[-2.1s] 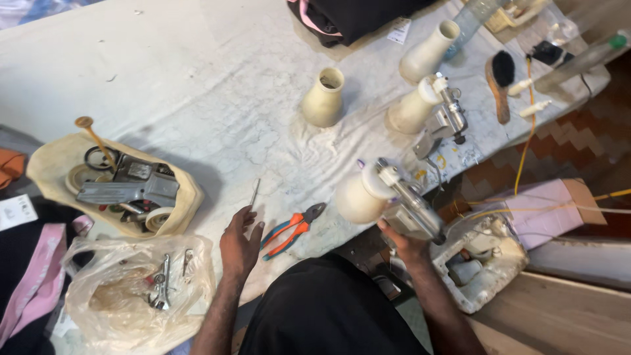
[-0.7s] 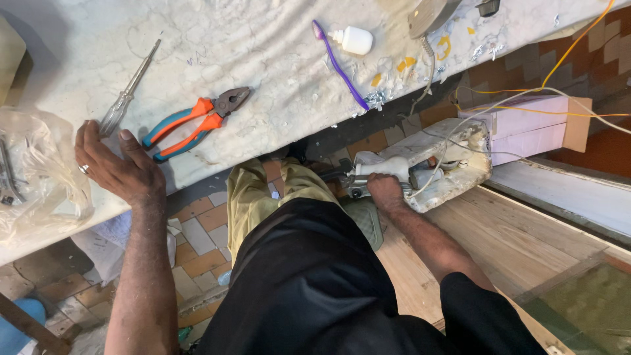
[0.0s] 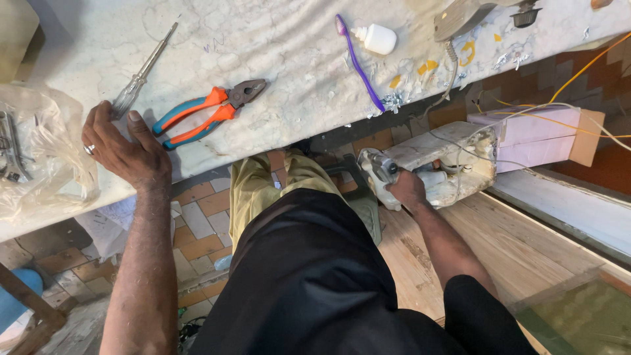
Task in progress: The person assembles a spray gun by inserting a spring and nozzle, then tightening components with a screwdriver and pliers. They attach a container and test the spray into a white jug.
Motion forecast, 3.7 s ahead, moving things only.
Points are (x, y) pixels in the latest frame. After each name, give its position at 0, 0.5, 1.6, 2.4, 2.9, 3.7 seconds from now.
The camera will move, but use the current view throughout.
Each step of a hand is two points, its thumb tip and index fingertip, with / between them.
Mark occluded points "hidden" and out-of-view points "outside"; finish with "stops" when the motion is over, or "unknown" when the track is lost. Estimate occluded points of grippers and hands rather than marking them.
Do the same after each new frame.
metal spray gun with white container: (381, 172) (395, 184) (381, 178) (406, 157) (411, 162) (410, 172)
left hand: (127, 105)/(102, 94) (116, 117)/(67, 106) (104, 141)/(57, 131) (109, 99)/(72, 90) (108, 101)/(78, 90) (111, 101)/(64, 91)
right hand: (382, 186)/(394, 174) (392, 191)/(406, 179) (390, 188)/(394, 175) (408, 166)/(418, 154) (411, 170)/(423, 167) (413, 179)/(428, 161)

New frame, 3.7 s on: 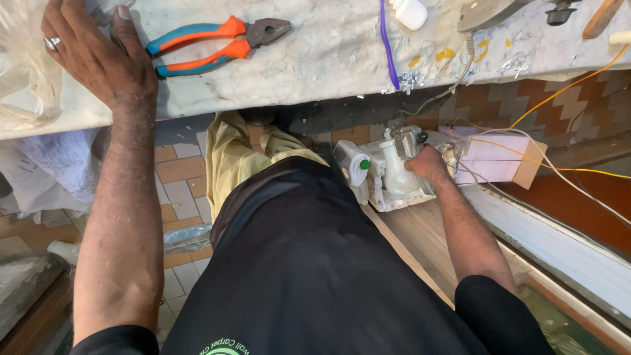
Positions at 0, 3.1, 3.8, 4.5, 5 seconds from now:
metal spray gun with white container: (402, 160) (397, 161) (390, 154) (391, 159) (395, 167)
right hand: (405, 167)/(420, 152) (397, 171)/(412, 168) (389, 167)/(402, 161) (392, 172)/(408, 161) (400, 176)/(409, 164)

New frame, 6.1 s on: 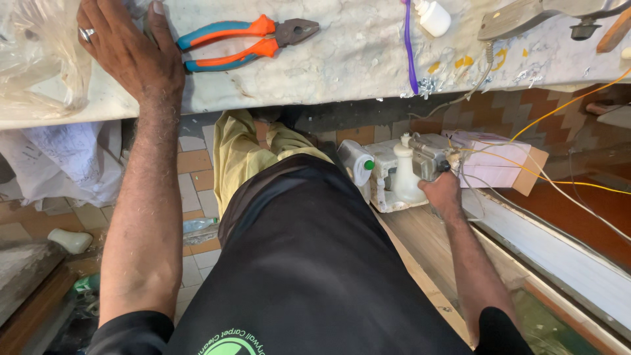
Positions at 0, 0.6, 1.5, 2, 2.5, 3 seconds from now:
metal spray gun with white container: (418, 166) (453, 188) outside outside outside outside
left hand: outside outside (235, 63)/outside (229, 50)/outside (234, 53)/outside outside
right hand: (419, 184)/(432, 177) (444, 212)/(463, 196) outside outside outside (348, 3)/outside

